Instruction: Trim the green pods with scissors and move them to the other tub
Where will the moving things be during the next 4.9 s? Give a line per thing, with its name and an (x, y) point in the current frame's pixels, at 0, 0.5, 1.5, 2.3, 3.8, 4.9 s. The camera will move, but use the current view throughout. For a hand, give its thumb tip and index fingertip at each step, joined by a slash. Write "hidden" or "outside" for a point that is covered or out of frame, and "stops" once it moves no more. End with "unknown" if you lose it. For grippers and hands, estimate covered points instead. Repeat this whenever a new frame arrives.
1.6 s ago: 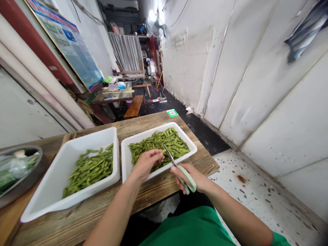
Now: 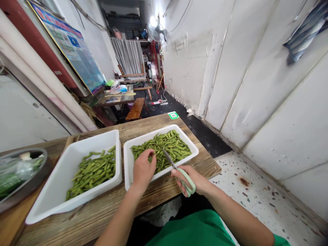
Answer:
scissors with pale green handles: (177, 169) (183, 169) (182, 170) (175, 172) (184, 166) (182, 169)
left hand: (157, 156)/(157, 153) (106, 155)/(108, 148) (159, 155)/(161, 152) (164, 156)/(164, 154) (127, 154)/(123, 151) (165, 151)/(163, 149)
right hand: (170, 172)/(173, 178) (179, 168)/(178, 175) (178, 166)/(175, 175) (167, 175)/(175, 181) (177, 167)/(181, 174) (178, 170)/(179, 180)

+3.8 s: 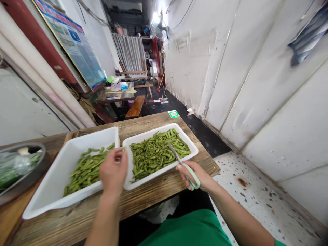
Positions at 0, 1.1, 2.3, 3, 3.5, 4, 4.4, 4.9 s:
scissors with pale green handles: (183, 166) (181, 168) (178, 169) (186, 163) (188, 165) (179, 170) (179, 169) (174, 169)
green pod: hidden hidden hidden hidden (165, 148) (164, 157) (155, 151) (161, 153)
left hand: (126, 152)/(122, 148) (165, 150)/(162, 148) (166, 157)/(164, 155) (155, 153)/(158, 150) (169, 151)/(170, 151) (168, 158)/(168, 158) (161, 152)/(157, 151) (164, 154)/(157, 156)
right hand: (176, 166)/(180, 174) (177, 170)/(178, 180) (172, 173)/(177, 180) (184, 160)/(180, 166) (183, 166)/(182, 172) (172, 174)/(180, 179) (175, 169)/(173, 177) (171, 168)/(168, 177)

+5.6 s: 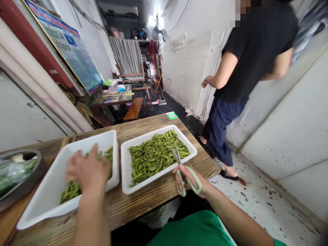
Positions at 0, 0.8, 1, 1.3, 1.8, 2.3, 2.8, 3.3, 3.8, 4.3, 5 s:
green pod: hidden (167, 150) (165, 153) (164, 155) (164, 156) (158, 153) (164, 157) hidden hidden hidden hidden
left hand: (107, 154)/(101, 146) (165, 151)/(168, 149) (164, 153)/(167, 151) (165, 154)/(166, 154) (167, 157)/(168, 157) (161, 151)/(157, 151) (162, 153)/(157, 154) (148, 155)/(153, 147) (169, 152)/(164, 163) (168, 153)/(168, 162) (165, 153)/(163, 151)
right hand: (180, 165)/(174, 172) (180, 168)/(178, 174) (176, 168)/(176, 178) (173, 170)/(175, 178) (172, 172)/(177, 180) (172, 170)/(171, 177) (172, 172)/(176, 179) (182, 164)/(177, 170) (177, 172)/(179, 179) (176, 173)/(177, 178) (175, 170)/(178, 176)

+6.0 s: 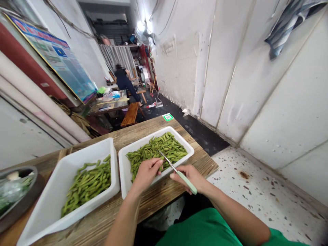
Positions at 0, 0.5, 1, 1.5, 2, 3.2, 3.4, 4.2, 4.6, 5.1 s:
green pod: hidden hidden (149, 142) (161, 158) (161, 160) hidden hidden hidden hidden hidden
green pod: hidden hidden hidden hidden hidden hidden hidden (149, 151) (154, 155) (159, 161)
left hand: (165, 161)/(164, 170) (109, 158)/(103, 154) (149, 149)/(151, 147) (162, 158)/(160, 156) (165, 160)/(161, 160) (101, 164)/(98, 157) (135, 148)/(138, 145) (150, 150)/(149, 149) (156, 154)/(155, 155) (162, 159)/(161, 166)
right hand: (170, 178)/(175, 181) (173, 175)/(172, 180) (177, 176)/(176, 183) (173, 171)/(173, 179) (170, 174)/(172, 180) (172, 174)/(169, 181) (171, 176)/(167, 183) (171, 173)/(173, 179) (170, 175)/(173, 178) (168, 177)/(173, 182)

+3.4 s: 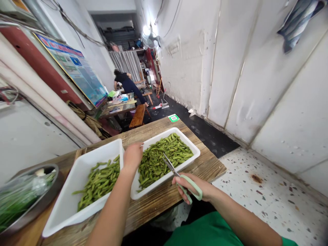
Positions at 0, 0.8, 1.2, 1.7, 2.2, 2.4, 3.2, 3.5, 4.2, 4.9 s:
green pod: hidden (155, 152) (160, 156) (165, 162) (162, 157) (161, 157) (153, 163) hidden hidden hidden
green pod: hidden hidden hidden hidden hidden hidden hidden hidden (154, 148) (159, 161)
left hand: (142, 149)/(145, 146) (156, 151)/(155, 150) (162, 155)/(161, 156) (167, 161)/(167, 167) (165, 157)/(164, 159) (162, 156)/(160, 155) (151, 160)/(150, 159) (124, 158)/(121, 154) (156, 150)/(155, 150) (163, 161)/(161, 159)
right hand: (176, 178)/(173, 184) (176, 175)/(179, 180) (176, 176)/(178, 180) (174, 178)/(178, 183) (175, 176)/(176, 182) (175, 175)/(172, 182) (171, 180)/(177, 187) (178, 173)/(173, 181) (176, 178)/(176, 184) (169, 180)/(173, 184)

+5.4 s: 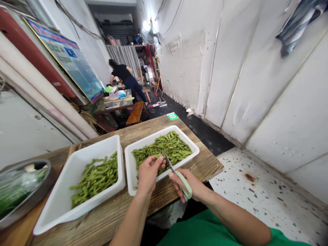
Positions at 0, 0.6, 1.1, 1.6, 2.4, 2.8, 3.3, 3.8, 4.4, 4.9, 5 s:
scissors with pale green handles: (175, 172) (179, 172) (180, 174) (179, 172) (182, 170) (179, 169) (178, 168) (177, 171) (179, 171) (179, 174) (178, 174)
green pod: (159, 157) (161, 159) (165, 162) hidden hidden hidden hidden hidden hidden hidden hidden
green pod: hidden hidden hidden hidden (158, 156) (166, 159) (162, 156) (163, 157) hidden hidden hidden
green pod: hidden hidden hidden hidden hidden hidden hidden hidden hidden (132, 149) (121, 150)
left hand: (164, 157)/(162, 156) (165, 161)/(167, 164) (167, 161)/(167, 170) (125, 154)/(125, 150) (159, 154)/(159, 154) (168, 159)/(168, 159) (163, 156)/(160, 155) (165, 156)/(161, 157) (154, 156)/(153, 154) (133, 151)/(132, 147) (121, 153)/(120, 149)
right hand: (169, 174)/(172, 182) (174, 175)/(177, 180) (171, 180)/(178, 182) (176, 175)/(176, 181) (178, 171)/(179, 180) (174, 170)/(175, 179) (176, 168)/(174, 177) (173, 171)/(172, 179) (175, 170)/(174, 179) (177, 175)/(174, 183) (177, 176)/(174, 183)

